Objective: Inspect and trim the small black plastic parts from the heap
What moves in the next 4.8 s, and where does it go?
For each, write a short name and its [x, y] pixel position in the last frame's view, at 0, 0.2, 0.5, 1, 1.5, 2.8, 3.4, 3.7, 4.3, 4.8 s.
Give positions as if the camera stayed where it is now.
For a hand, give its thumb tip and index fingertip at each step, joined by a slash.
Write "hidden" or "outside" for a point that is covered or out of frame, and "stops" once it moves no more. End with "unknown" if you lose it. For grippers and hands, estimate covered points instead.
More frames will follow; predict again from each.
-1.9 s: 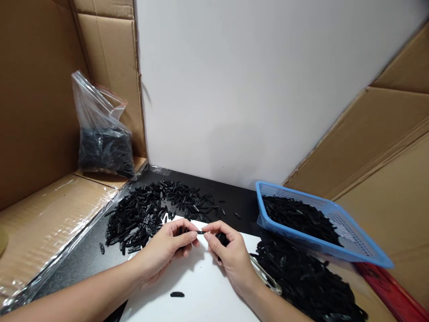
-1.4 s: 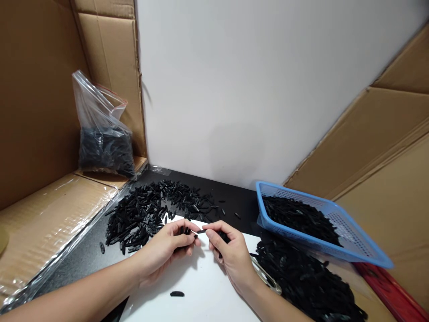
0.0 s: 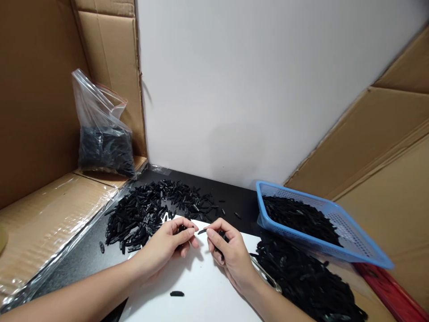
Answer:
handful of small black plastic parts: [181, 231] [181, 231] [181, 231] [181, 232] [181, 233] [182, 235] [184, 242] [183, 236] [181, 232] [185, 240]
handful of small black plastic parts: [222, 238] [222, 238] [223, 238] [222, 238] [225, 247] [223, 245] [220, 247] [217, 251] [222, 252] [217, 252]
left hand: [202, 227]/[197, 232] [201, 229]/[200, 231] [200, 233]/[201, 230] [202, 229]/[197, 238] [201, 230]/[197, 238] [202, 234]/[198, 241] [196, 240]/[198, 249] [197, 236]/[197, 245] [200, 229]/[196, 237] [196, 239]/[197, 248]
right hand: [206, 228]/[209, 234] [206, 228]/[209, 234] [206, 229]/[209, 234] [205, 232]/[207, 231] [216, 222]/[220, 236] [206, 237]/[204, 241] [205, 240]/[202, 246] [206, 246]/[203, 254] [209, 239]/[200, 237] [207, 240]/[196, 244]

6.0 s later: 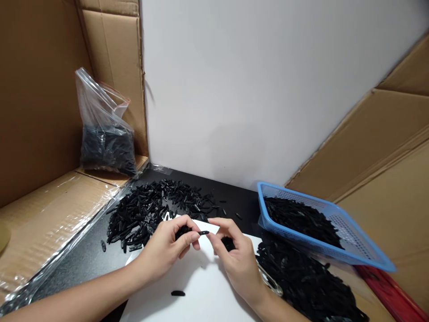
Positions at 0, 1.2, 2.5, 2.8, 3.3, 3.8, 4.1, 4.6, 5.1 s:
handful of small black plastic parts: [182, 233] [181, 233] [179, 228] [181, 225] [178, 219] [173, 213] [170, 214] [180, 230] [182, 234]
left hand: [201, 230]/[198, 240] [196, 231]/[204, 228] [199, 218]/[199, 230] [198, 223]/[197, 222] [201, 218]/[199, 217] [190, 212]/[189, 205] [189, 208]/[188, 207] [203, 230]/[201, 232] [203, 232]/[198, 235]
right hand: [210, 232]/[207, 224] [204, 235]/[207, 246] [207, 232]/[208, 233] [207, 227]/[205, 231] [313, 259]/[307, 263] [294, 175]/[288, 190] [304, 179]/[288, 181] [205, 233]/[200, 225] [213, 231]/[211, 233]

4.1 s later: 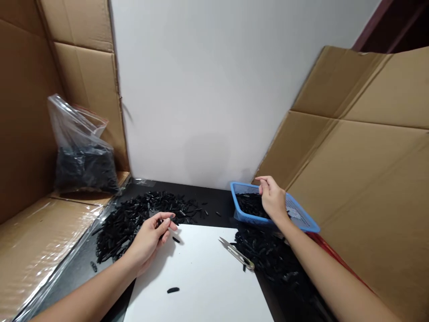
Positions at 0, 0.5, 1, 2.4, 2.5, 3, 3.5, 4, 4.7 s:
handful of small black plastic parts: [160, 224] [170, 236] [172, 240] [173, 236] [174, 238] [176, 245] [176, 244] [173, 243] [175, 247]
small black plastic part: hidden [188, 234] [189, 235] [193, 238] [193, 239] [194, 237] [193, 241] [190, 240] [188, 243]
left hand: [176, 215]/[175, 215] [189, 231]/[188, 235] [190, 234]/[186, 238] [190, 235]/[191, 231] [191, 235]/[194, 235] [192, 246]/[192, 252] [195, 246]/[191, 251] [191, 240]/[190, 251] [186, 244]/[185, 252]
right hand: [259, 178]/[250, 181] [191, 234]/[187, 229] [198, 231]/[196, 234] [196, 233]/[195, 237] [195, 232]/[196, 238] [197, 230]/[199, 239] [197, 238]/[198, 243] [191, 243]/[193, 251] [191, 245]/[192, 254]

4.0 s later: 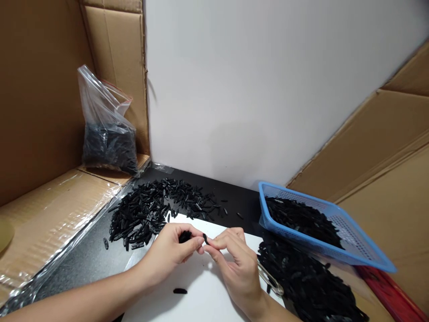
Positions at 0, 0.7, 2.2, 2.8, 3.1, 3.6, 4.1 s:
left hand: [206, 239]/[204, 250] [200, 241]/[198, 250] [196, 214]/[206, 225] [205, 224]/[200, 231] [207, 227]/[207, 228] [208, 240]/[203, 238] [203, 228]/[203, 225]
right hand: [207, 243]/[208, 252] [206, 244]/[206, 255] [203, 238]/[198, 237] [210, 230]/[206, 231] [212, 228]/[207, 228] [220, 218]/[218, 234] [212, 229]/[210, 227]

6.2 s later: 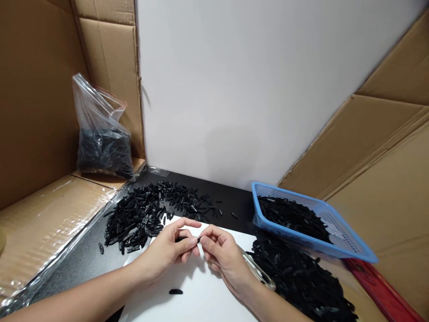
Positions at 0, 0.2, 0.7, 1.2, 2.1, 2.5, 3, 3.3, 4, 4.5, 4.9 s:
handful of small black plastic parts: [180, 239] [182, 247] [177, 244] [188, 236] hidden hidden hidden hidden hidden [189, 247] [180, 246]
handful of small black plastic parts: hidden hidden hidden [221, 249] hidden hidden [223, 244] [222, 245] [221, 246] [219, 246] [225, 239]
left hand: [203, 235]/[203, 228] [199, 227]/[202, 228] [198, 225]/[196, 234] [202, 236]/[203, 230] [202, 230]/[199, 240] [203, 236]/[204, 232] [204, 238]/[199, 236] [206, 244]/[197, 241] [200, 238]/[201, 227] [203, 245]/[198, 219] [197, 227]/[200, 231]
right hand: [200, 233]/[203, 241] [203, 230]/[209, 241] [204, 230]/[201, 232] [209, 226]/[214, 243] [207, 229]/[205, 230] [207, 230]/[206, 232] [217, 219]/[214, 233] [203, 229]/[204, 239] [212, 224]/[213, 237] [197, 242]/[193, 240] [205, 231]/[202, 236]

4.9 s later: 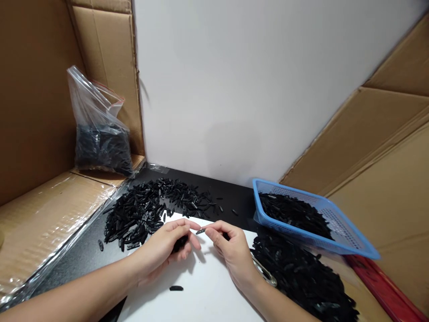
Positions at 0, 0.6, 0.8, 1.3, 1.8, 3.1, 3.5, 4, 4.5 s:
small black plastic part: hidden hidden hidden [197, 229] [200, 238] [202, 235] [202, 235] [201, 236] hidden
left hand: [197, 225]/[200, 228] [205, 236]/[204, 234] [205, 231]/[203, 236] [202, 234]/[201, 226] [196, 249]/[204, 228] [196, 225]/[194, 228] [198, 225]/[193, 238] [199, 231]/[202, 232] [197, 234]/[200, 224]
right hand: [205, 228]/[202, 233] [205, 228]/[201, 230] [206, 228]/[202, 227] [218, 219]/[221, 235] [200, 231]/[201, 235] [204, 233]/[205, 232] [204, 233]/[205, 232] [203, 233]/[205, 233] [223, 237]/[222, 244]

